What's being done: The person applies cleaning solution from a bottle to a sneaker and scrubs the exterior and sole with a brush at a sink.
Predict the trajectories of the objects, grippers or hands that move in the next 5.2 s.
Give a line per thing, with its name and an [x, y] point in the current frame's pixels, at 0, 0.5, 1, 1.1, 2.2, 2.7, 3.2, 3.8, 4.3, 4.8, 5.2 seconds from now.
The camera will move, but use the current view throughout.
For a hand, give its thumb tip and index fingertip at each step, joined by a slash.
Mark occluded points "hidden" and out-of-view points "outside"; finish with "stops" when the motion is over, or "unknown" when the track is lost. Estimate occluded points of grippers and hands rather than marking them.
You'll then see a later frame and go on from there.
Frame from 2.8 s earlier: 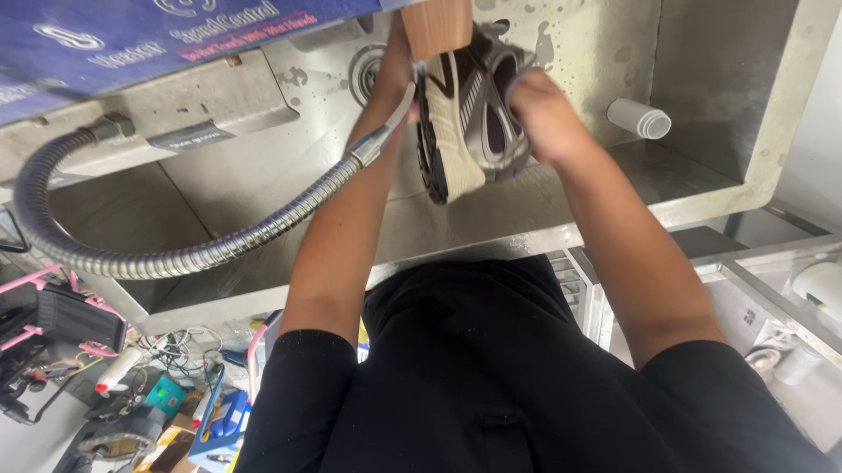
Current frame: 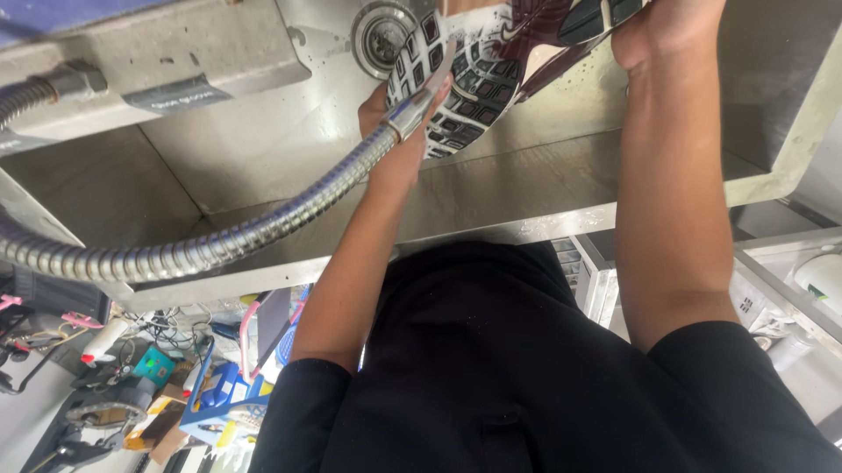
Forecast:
maroon, silver and cream sneaker: [507, 55] [504, 63] [549, 91] [571, 97] [601, 222] [575, 165] [536, 77] [517, 48] [504, 47] stops
left hand: [441, 94]/[431, 75] [424, 93]/[411, 73] [455, 155]/[423, 101] [459, 195]/[415, 130] [523, 241]/[511, 177] [404, 91]/[443, 64] outside outside outside outside outside

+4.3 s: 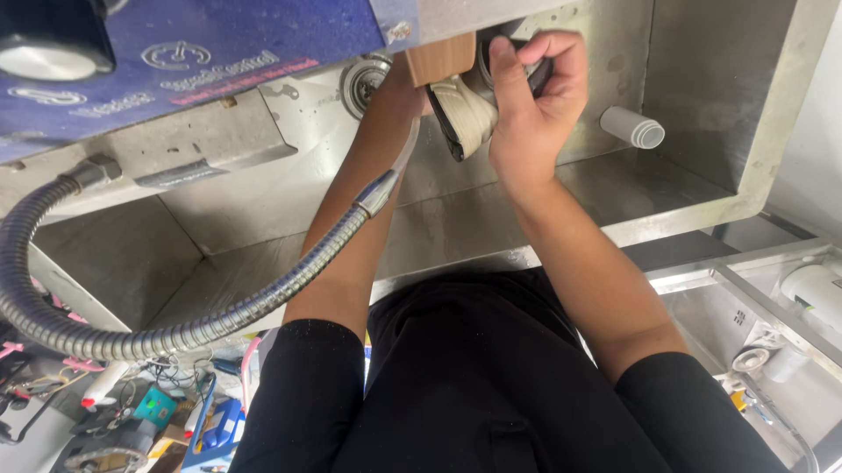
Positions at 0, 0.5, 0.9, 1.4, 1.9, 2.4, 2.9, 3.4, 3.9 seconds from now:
maroon, silver and cream sneaker: [476, 92] [479, 95] [479, 92] [471, 94] [475, 93] [479, 100] [489, 125] [497, 150] [499, 164]
left hand: [438, 20]/[460, 23] [433, 27]/[453, 28] [436, 33]/[452, 31] [476, 111]/[456, 63] [501, 138]/[457, 59] [498, 147]/[458, 71] [497, 146]/[463, 80] [492, 136]/[475, 105] [479, 102]/[480, 119]
right hand: [501, 47]/[523, 62] [514, 41]/[542, 56] [522, 49]/[548, 64] [503, 22]/[533, 23] [504, 11]/outside [497, 10]/[509, 3] [498, 1]/outside [482, 42]/[475, 19] [479, 31]/[484, 11]

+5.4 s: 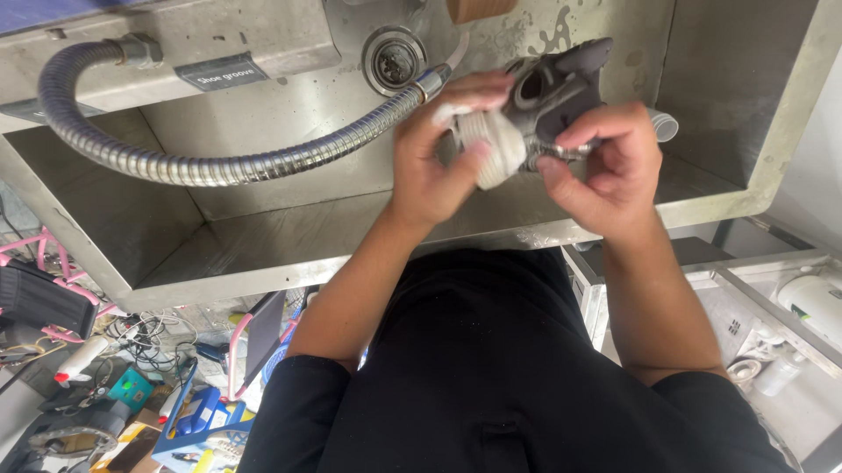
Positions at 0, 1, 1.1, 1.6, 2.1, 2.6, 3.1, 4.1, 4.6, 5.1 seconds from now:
maroon, silver and cream sneaker: [533, 116] [562, 58] [562, 56] [579, 59] [585, 61] [587, 71] [562, 80] [537, 81] [551, 109] [545, 90]
left hand: [514, 166]/[501, 94] [577, 91]/[514, 42] [576, 83]/[514, 37] [563, 71]/[514, 25] [530, 53]/[504, 38] [496, 43]/[501, 30] [444, 26]/[481, 12] [457, 8]/[482, 8] [455, 41]/[501, 41] [455, 30]/[490, 25]
right hand: [543, 159]/[576, 138] [655, 66]/[609, 43] [643, 68]/[599, 50] [650, 81]/[635, 46] [665, 132]/[663, 59] [620, 168]/[645, 111] [581, 157]/[607, 109] [541, 114]/[576, 70] [563, 197]/[600, 146] [560, 159]/[597, 113]

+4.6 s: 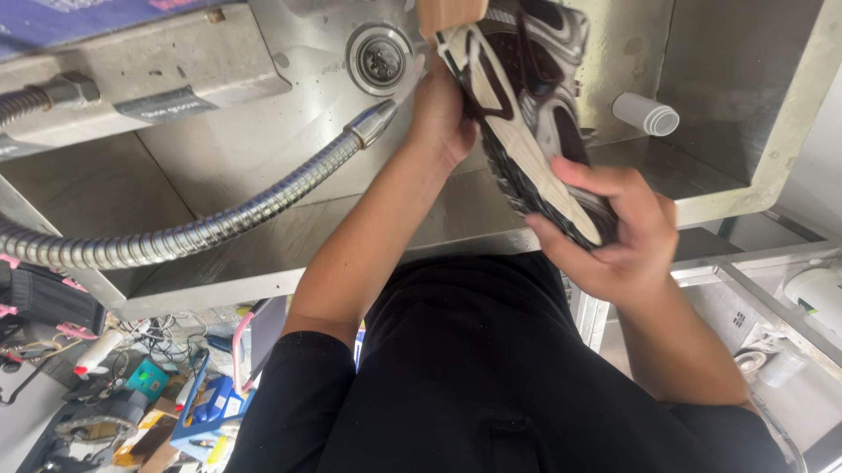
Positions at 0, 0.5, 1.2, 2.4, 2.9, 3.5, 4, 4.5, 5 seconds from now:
maroon, silver and cream sneaker: [529, 112] [523, 90] [541, 67] [513, 48] [516, 46] [515, 49] [505, 56] [505, 54] [534, 113]
left hand: [432, 36]/[481, 34] [431, 24]/[469, 17] [408, 51]/[425, 41] [441, 97]/[436, 95] [421, 101]/[438, 99] [418, 95]/[424, 94] [413, 118]/[386, 68] [398, 123]/[382, 66] [428, 204]/[379, 155]
right hand: [535, 212]/[569, 161] [533, 170]/[569, 124] [624, 63]/outside outside unknown

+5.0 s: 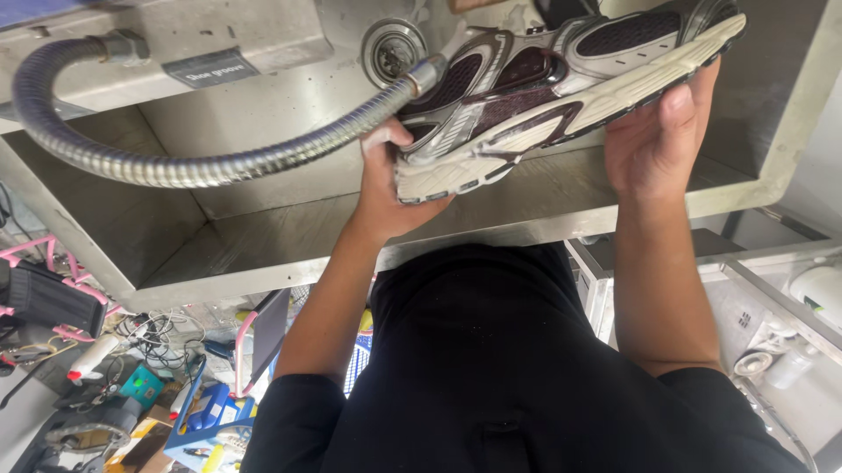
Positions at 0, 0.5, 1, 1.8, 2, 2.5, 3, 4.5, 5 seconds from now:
maroon, silver and cream sneaker: [559, 95] [550, 122] [467, 108] [474, 120] [467, 128] [465, 144] [479, 119] [422, 196] [429, 194]
left hand: [449, 189]/[406, 137] [492, 224]/[433, 186] [460, 143]/[422, 115] [466, 167]/[438, 141] [457, 187]/[428, 169] [462, 236]/[439, 220] [476, 178]/[449, 149] [389, 306]/[327, 262] [391, 278]/[362, 250]
right hand: [684, 100]/[684, 37] [672, 107]/[636, 36] [511, 6]/[458, 48] [491, 46]/[463, 51] [479, 68]/[492, 27] [487, 77]/[505, 32] [479, 78]/[482, 42] [486, 176]/[448, 110] [456, 228]/[493, 63]

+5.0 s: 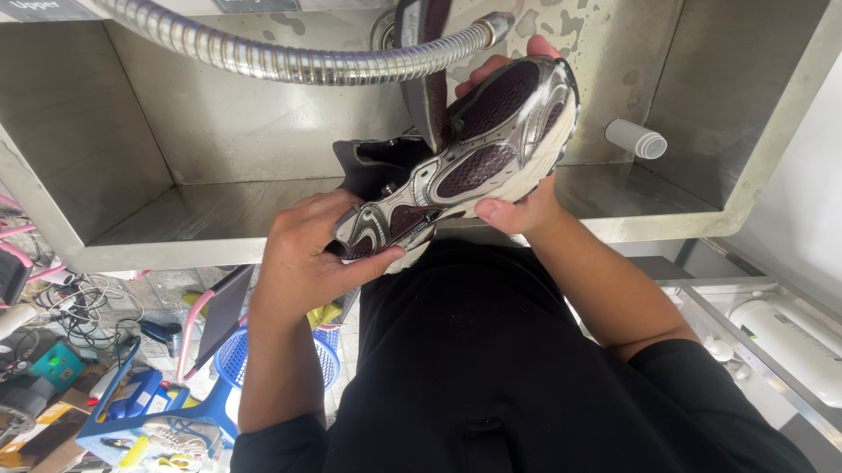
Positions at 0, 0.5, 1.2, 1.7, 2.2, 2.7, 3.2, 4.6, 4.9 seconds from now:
maroon, silver and cream sneaker: [454, 168] [471, 151] [461, 119] [463, 151] [460, 207] [539, 274] [555, 228] [397, 211] [339, 210]
left hand: [398, 253]/[371, 220] [413, 221]/[390, 191] [462, 164]/[445, 118] [446, 253]/[428, 219] [358, 194]/[296, 117] [486, 284]/[423, 282] [562, 328]/[580, 323] [308, 292]/[258, 226] [220, 143]/[299, 125]
right hand: [483, 203]/[539, 46] [524, 185]/[558, 56] [500, 66]/[522, 11] [471, 220]/[476, 142] [511, 242]/[458, 200] [587, 265]/[520, 215] [596, 200]/[548, 187] [449, 193]/[374, 203] [369, 186]/[334, 195]

